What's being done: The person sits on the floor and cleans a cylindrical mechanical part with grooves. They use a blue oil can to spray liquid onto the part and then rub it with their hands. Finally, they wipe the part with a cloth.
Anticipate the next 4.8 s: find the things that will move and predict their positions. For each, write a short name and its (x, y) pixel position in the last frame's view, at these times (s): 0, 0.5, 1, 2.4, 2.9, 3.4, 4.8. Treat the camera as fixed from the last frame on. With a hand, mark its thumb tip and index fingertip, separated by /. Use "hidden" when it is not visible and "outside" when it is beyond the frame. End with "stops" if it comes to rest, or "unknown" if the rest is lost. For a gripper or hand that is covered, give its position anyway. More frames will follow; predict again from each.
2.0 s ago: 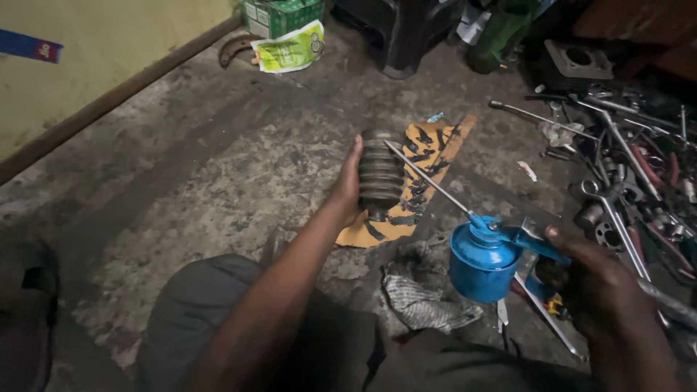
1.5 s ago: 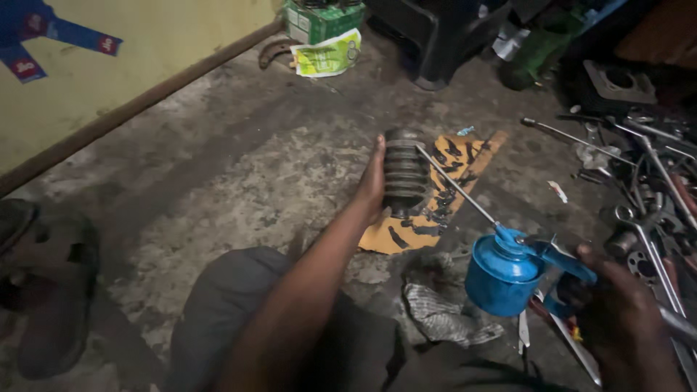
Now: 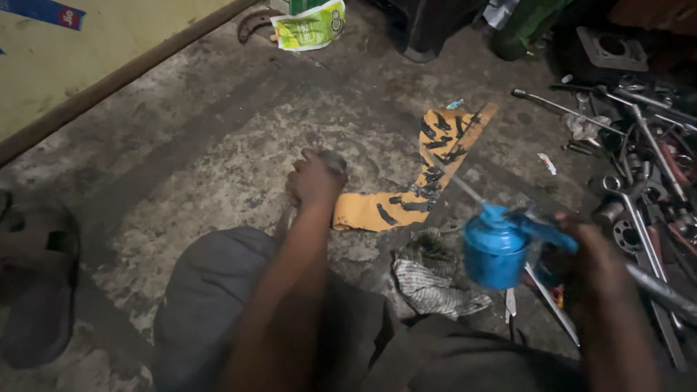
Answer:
black ribbed cylindrical part: (328, 169) (308, 193) stops
blue oil can: (495, 249) (457, 250) (463, 253) (442, 251) (442, 252) (436, 248) (429, 260)
left hand: (344, 174)/(305, 150) (388, 136)/(383, 129) (387, 139)/(382, 138) (377, 133)/(376, 132) (376, 132)/(371, 129) (376, 130)/(371, 127) (360, 127)/(373, 132)
right hand: (567, 223)/(558, 225) (543, 227)/(521, 227) (532, 229)/(522, 238) (493, 243)/(493, 254) (501, 239)/(489, 247) (480, 251)/(484, 265) (480, 257)/(473, 271)

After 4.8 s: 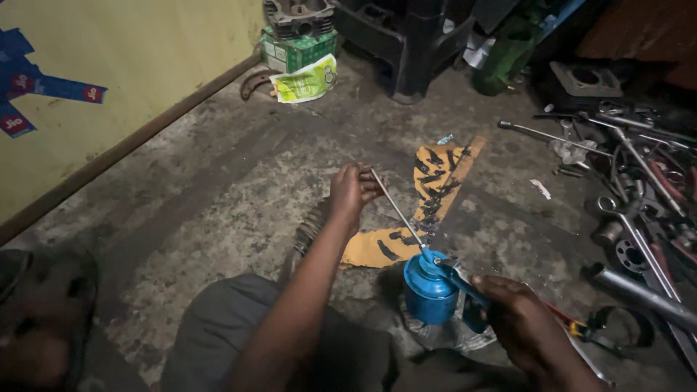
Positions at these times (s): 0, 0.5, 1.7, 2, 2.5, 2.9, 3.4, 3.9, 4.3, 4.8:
black ribbed cylindrical part: (310, 228) (310, 228) (356, 195) (370, 201) (372, 201) (377, 202) (384, 206) (375, 198) (378, 201) (384, 194)
blue oil can: (431, 289) (432, 286) (461, 295) (471, 292) (477, 292) (476, 292) (477, 294) (479, 292) (480, 291) (485, 289)
left hand: (357, 165)/(370, 168) (355, 154)/(373, 163) (363, 195)/(338, 174) (374, 201)/(359, 181) (381, 204)/(358, 179) (379, 201)/(367, 184) (391, 209)/(371, 188) (388, 208)/(354, 172) (388, 204)/(356, 178) (383, 181)/(376, 180)
right hand: (481, 283)/(475, 297) (492, 279)/(484, 293) (527, 261)/(509, 264) (542, 260)/(521, 261) (540, 258)/(525, 267) (541, 258)/(527, 267) (551, 263)/(532, 268) (551, 260)/(530, 264) (559, 258)/(539, 265) (565, 263)/(546, 262)

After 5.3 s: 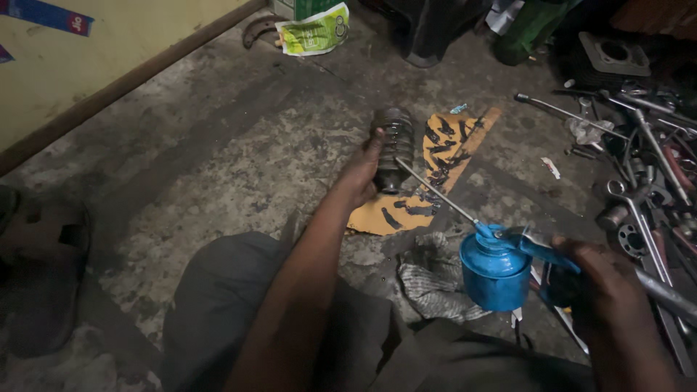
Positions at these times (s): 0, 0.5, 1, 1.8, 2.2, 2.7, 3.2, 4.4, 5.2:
black ribbed cylindrical part: (393, 149) (388, 148) (382, 144) (419, 167) (437, 205) (468, 221) (460, 166) (462, 191) (473, 203)
blue oil can: (495, 269) (495, 270) (523, 235) (540, 215) stops
left hand: (377, 128)/(393, 138) (383, 131)/(375, 137) (373, 126)/(385, 134) (429, 173)/(415, 139) (442, 229)/(455, 183) (446, 234)/(480, 200) (469, 197)/(452, 148) (453, 218)/(465, 163) (449, 214)/(487, 174)
right hand: (580, 245)/(557, 248) (578, 248)/(557, 261) (620, 226)/(606, 220) (530, 226)/(522, 189) (486, 228)/(469, 193) (502, 234)/(496, 203) (500, 229)/(492, 192) (502, 218)/(489, 181) (522, 240)/(505, 196)

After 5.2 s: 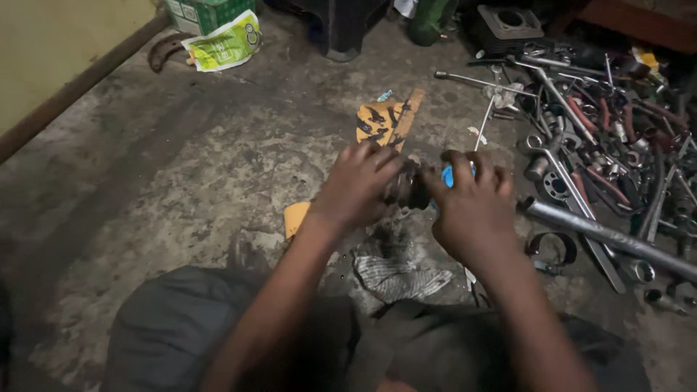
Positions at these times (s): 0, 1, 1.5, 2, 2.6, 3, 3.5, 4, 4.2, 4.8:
black ribbed cylindrical part: (400, 186) (420, 200) (401, 174) (397, 164) (399, 164) (388, 151) (391, 155) (407, 162) (417, 186) (430, 184)
left hand: (382, 202)/(405, 157) (394, 208)/(424, 170) (405, 196)/(401, 146) (391, 160)/(395, 155) (394, 168)/(397, 149) (405, 179)/(373, 134) (388, 184)/(368, 143) (389, 186)/(386, 159) (399, 199)/(411, 174) (428, 221)/(418, 161)
right hand: (449, 211)/(426, 174) (449, 221)/(442, 174) (437, 207)/(421, 158) (433, 202)/(399, 157) (445, 192)/(410, 161) (436, 208)/(394, 167) (429, 206)/(398, 158) (430, 210)/(403, 167) (439, 202)/(417, 166) (492, 207)/(457, 173)

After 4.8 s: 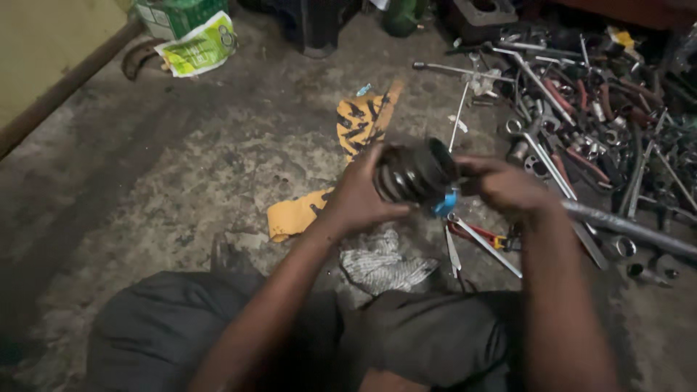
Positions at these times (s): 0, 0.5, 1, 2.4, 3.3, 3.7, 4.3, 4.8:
black ribbed cylindrical part: (409, 174) (390, 160) (382, 157) (391, 191) (379, 190) (385, 181) (392, 157) (390, 156)
left hand: (409, 211)/(397, 153) (402, 172)/(371, 135) (397, 177)/(362, 137) (391, 208)/(385, 161) (365, 199)/(384, 158) (378, 201)/(384, 145) (370, 150)/(372, 134) (384, 157)/(376, 140)
right hand: (473, 195)/(438, 164) (429, 200)/(424, 141) (419, 190)/(419, 136) (436, 219)/(420, 159) (415, 219)/(417, 155) (408, 211)/(406, 152) (400, 206)/(427, 130) (427, 184)/(395, 143)

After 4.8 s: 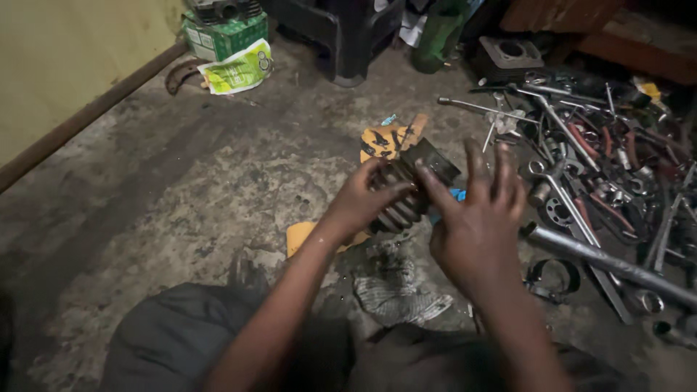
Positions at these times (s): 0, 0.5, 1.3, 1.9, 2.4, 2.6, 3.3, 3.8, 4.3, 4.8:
black ribbed cylindrical part: (412, 186) (408, 193) (409, 205) (372, 172) (344, 158) (337, 151) (348, 159) (352, 164) stops
blue oil can: (452, 206) (452, 206) (452, 206) (449, 217) (457, 241) (461, 232) (472, 249) (481, 249) (487, 250) (487, 250)
left hand: (406, 188)/(398, 169) (394, 176)/(405, 173) (383, 176)/(417, 193) (359, 167)/(376, 166) (325, 152)/(345, 152) (312, 145)/(330, 147) (326, 151)/(330, 155) (320, 153)/(328, 159) (324, 152)/(330, 161) (326, 152)/(329, 162)
right hand: (450, 219)/(419, 176) (466, 219)/(435, 174) (463, 224)/(449, 189) (457, 220)/(478, 221) (500, 193)/(493, 192) (533, 190)/(519, 179) (545, 200)/(533, 173) (556, 196)/(537, 180) (552, 202)/(538, 183) (543, 211)/(533, 192)

